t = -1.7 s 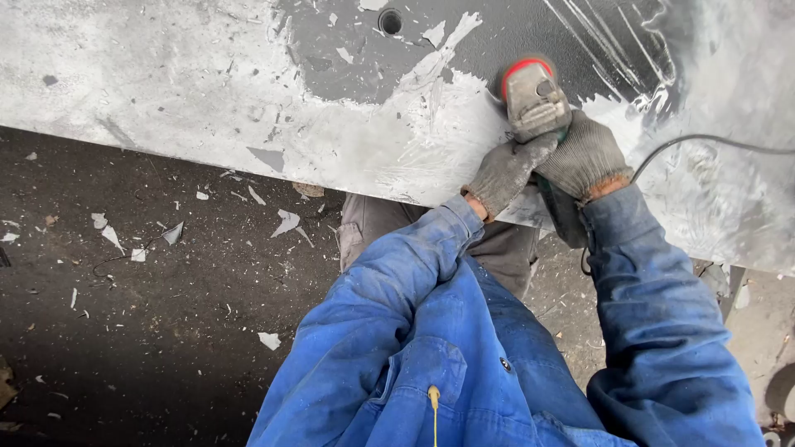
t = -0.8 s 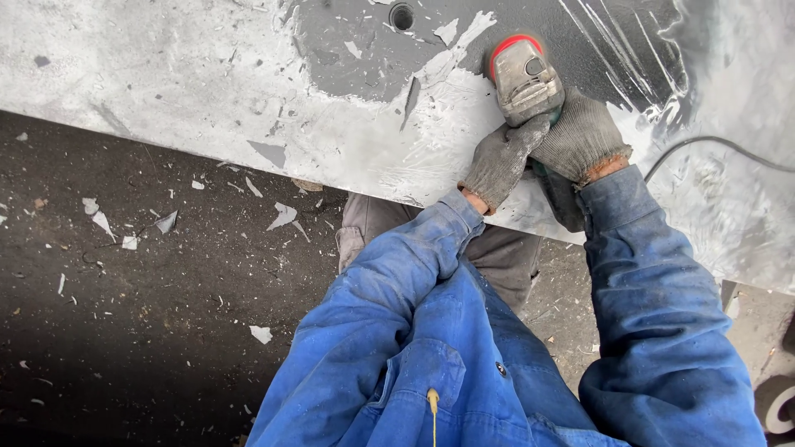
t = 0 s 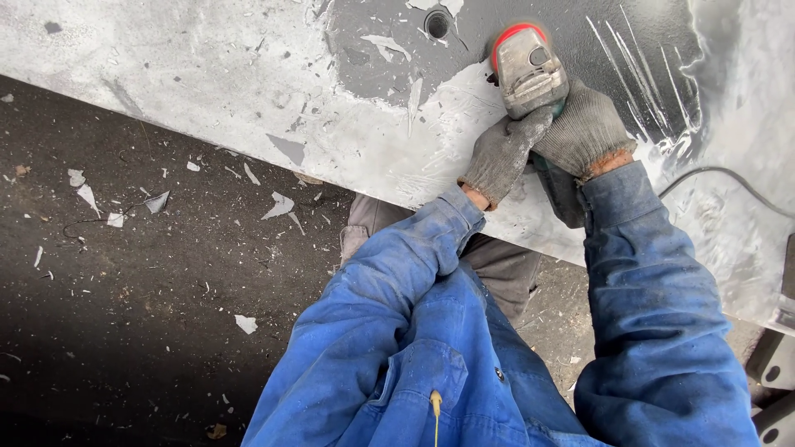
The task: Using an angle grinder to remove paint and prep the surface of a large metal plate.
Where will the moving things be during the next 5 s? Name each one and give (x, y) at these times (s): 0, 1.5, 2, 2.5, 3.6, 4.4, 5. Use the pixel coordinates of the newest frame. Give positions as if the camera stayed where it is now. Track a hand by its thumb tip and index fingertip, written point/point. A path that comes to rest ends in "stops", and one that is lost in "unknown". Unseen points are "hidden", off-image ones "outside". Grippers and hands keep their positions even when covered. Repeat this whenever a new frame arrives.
angle grinder with red disc pad: (534, 87) (517, 80) (517, 69) (523, 68) (516, 52) (524, 57) (497, 24)
left hand: (545, 122)/(543, 128) (524, 109)/(515, 112) (528, 97)/(518, 100) (533, 100)/(520, 106) (524, 80)/(516, 85) (528, 91)/(522, 96) (499, 63)/(510, 73)
right hand: (519, 128)/(550, 93) (506, 119)/(541, 93) (509, 108)/(545, 85) (513, 109)/(541, 72) (528, 55)/(536, 73) (518, 99)/(546, 73) (504, 56)/(523, 37)

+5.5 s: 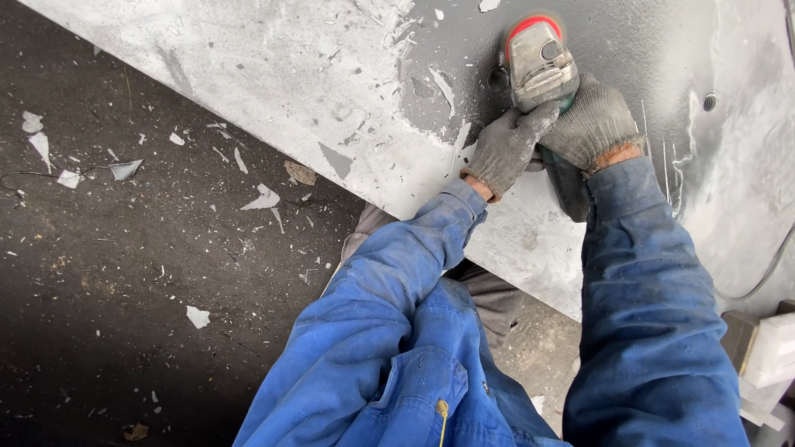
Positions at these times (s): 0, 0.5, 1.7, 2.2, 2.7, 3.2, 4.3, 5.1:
angle grinder with red disc pad: (545, 81) (545, 88) (556, 107) (555, 109) (559, 118) (562, 112) (537, 94) (624, 210)
left hand: (551, 118)/(545, 112) (551, 113)/(531, 117) (555, 127)/(540, 139) (561, 135)/(542, 138) (575, 141)/(552, 148) (573, 137)/(554, 150) (539, 121)/(520, 118) (622, 245)/(621, 224)
right hand: (536, 113)/(564, 96) (539, 115)/(561, 100) (544, 125)/(561, 120) (554, 124)/(567, 127) (535, 136)/(565, 126) (537, 146)/(575, 131) (522, 126)/(556, 108) (626, 242)/(645, 228)

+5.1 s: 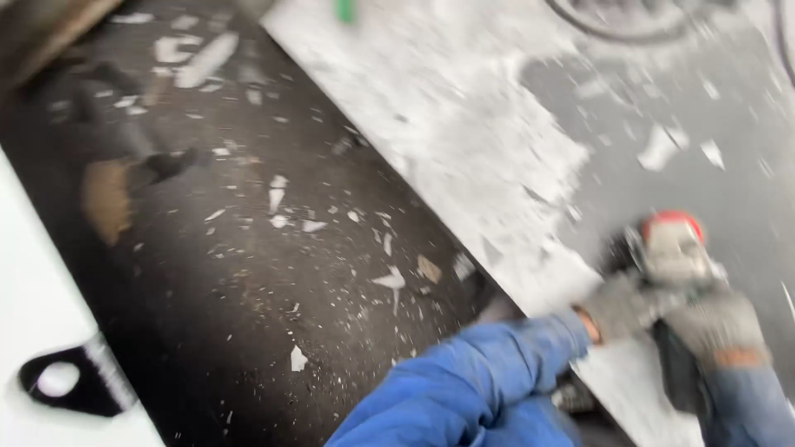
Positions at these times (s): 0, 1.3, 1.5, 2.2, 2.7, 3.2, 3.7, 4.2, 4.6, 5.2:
angle grinder with red disc pad: (677, 267) (591, 182) (582, 183) (570, 167) (568, 150) (573, 185) (569, 173) (564, 178) (564, 164) (563, 193)
left hand: (674, 302)/(674, 281) (594, 215)/(573, 223) (578, 207)/(571, 213) (574, 200)/(566, 212) (568, 181)/(567, 185) (570, 207)/(555, 213) (572, 203)/(565, 210) (567, 209)/(564, 211) (565, 194)/(561, 192) (568, 223)/(560, 235)
right hand: (681, 301)/(703, 288) (569, 214)/(596, 193) (567, 209)/(591, 195) (558, 201)/(584, 173) (557, 178)/(586, 161) (555, 218)/(577, 193) (559, 205)/(582, 179) (549, 209)/(571, 182) (561, 183)/(575, 174) (547, 220)/(570, 198)

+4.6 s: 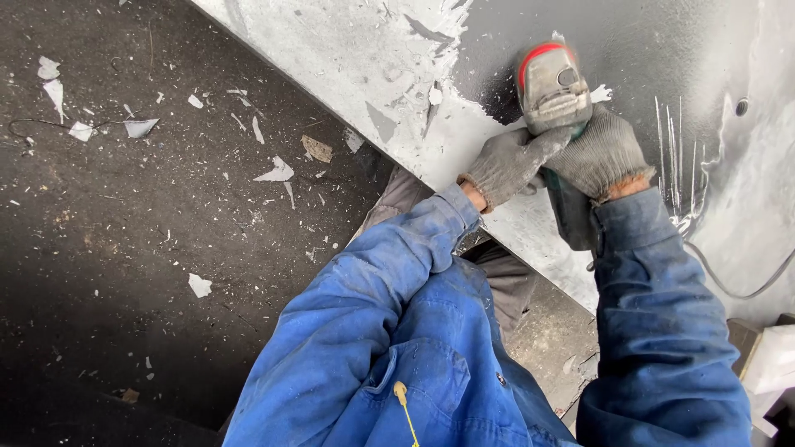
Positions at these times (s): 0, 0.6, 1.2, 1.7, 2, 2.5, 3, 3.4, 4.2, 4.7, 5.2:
angle grinder with red disc pad: (558, 106) (555, 139) (555, 95) (548, 112) (549, 112) (551, 126) (542, 90) (544, 141) (542, 119) (537, 111) (542, 135)
left hand: (561, 139)/(551, 139) (564, 172)/(548, 186) (552, 119)/(540, 130) (548, 139)/(535, 149) (552, 138)/(540, 151) (549, 157)/(539, 171) (537, 125)/(528, 128) (534, 157)/(531, 182) (537, 141)/(529, 153) (533, 140)/(524, 145) (530, 150)/(528, 177)
right hand: (553, 128)/(566, 119) (535, 169)/(558, 146) (536, 132)/(565, 111) (530, 152)/(555, 121) (530, 151)/(556, 121) (528, 163)/(556, 137) (530, 126)/(552, 103) (520, 184)/(552, 144) (524, 155)/(546, 119) (520, 154)/(553, 119) (519, 172)/(550, 139)

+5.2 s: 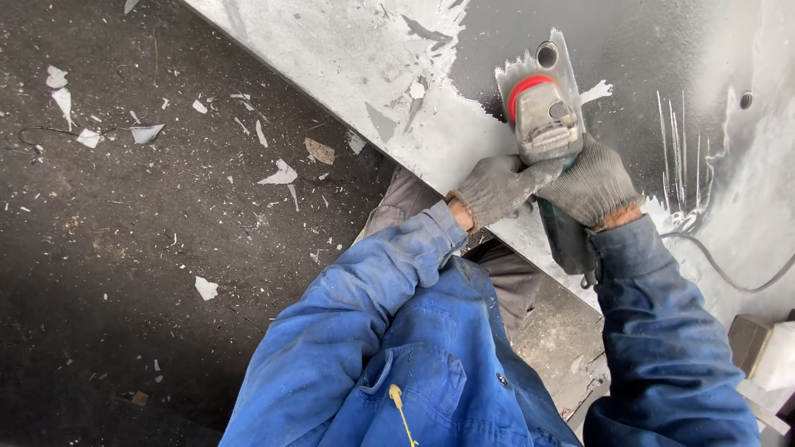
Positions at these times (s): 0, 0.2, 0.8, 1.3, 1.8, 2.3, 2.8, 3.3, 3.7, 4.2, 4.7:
angle grinder with red disc pad: (549, 137) (548, 145) (538, 93) (540, 139) (539, 108) (540, 144) (534, 125) (530, 110) (546, 124) (533, 120) (531, 118)
left hand: (537, 151)/(535, 178) (555, 183)/(542, 190) (533, 124)/(524, 129) (547, 176)/(532, 190) (530, 131)/(530, 144) (518, 164)/(521, 193) (525, 150)/(522, 171) (518, 142)/(515, 150) (535, 155)/(526, 170) (523, 156)/(519, 158) (517, 146)/(515, 159)
right hand: (526, 174)/(558, 140) (531, 165)/(562, 155) (519, 121)/(550, 108) (521, 170)/(552, 148) (523, 130)/(551, 123) (518, 189)/(553, 160) (514, 170)/(551, 143) (515, 155)/(554, 135) (521, 171)/(554, 140) (512, 166)/(552, 145) (511, 162)/(549, 139)

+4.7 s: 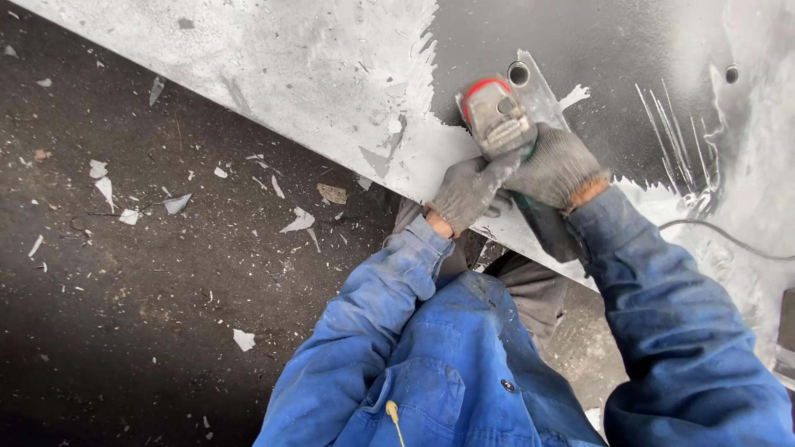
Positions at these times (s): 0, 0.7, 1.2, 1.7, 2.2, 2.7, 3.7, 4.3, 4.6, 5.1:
angle grinder with red disc pad: (504, 132) (496, 121) (509, 148) (494, 128) (493, 139) (488, 117) (485, 118) (484, 130) (477, 130) (478, 106)
left hand: (498, 160)/(500, 171) (498, 156)/(493, 159) (497, 167)/(503, 193) (496, 158)/(493, 164) (488, 165)/(492, 178) (489, 154)/(489, 157) (484, 153)/(483, 155) (474, 160)/(487, 177) (482, 166)/(480, 167) (471, 142)/(474, 151)
right hand: (493, 176)/(526, 147) (485, 167)/(519, 139) (492, 175)/(518, 160) (483, 172)/(522, 141) (485, 186)/(520, 150) (479, 166)/(512, 129) (476, 165)/(503, 123) (477, 178)/(508, 143) (470, 181)/(499, 139) (468, 144)/(489, 107)

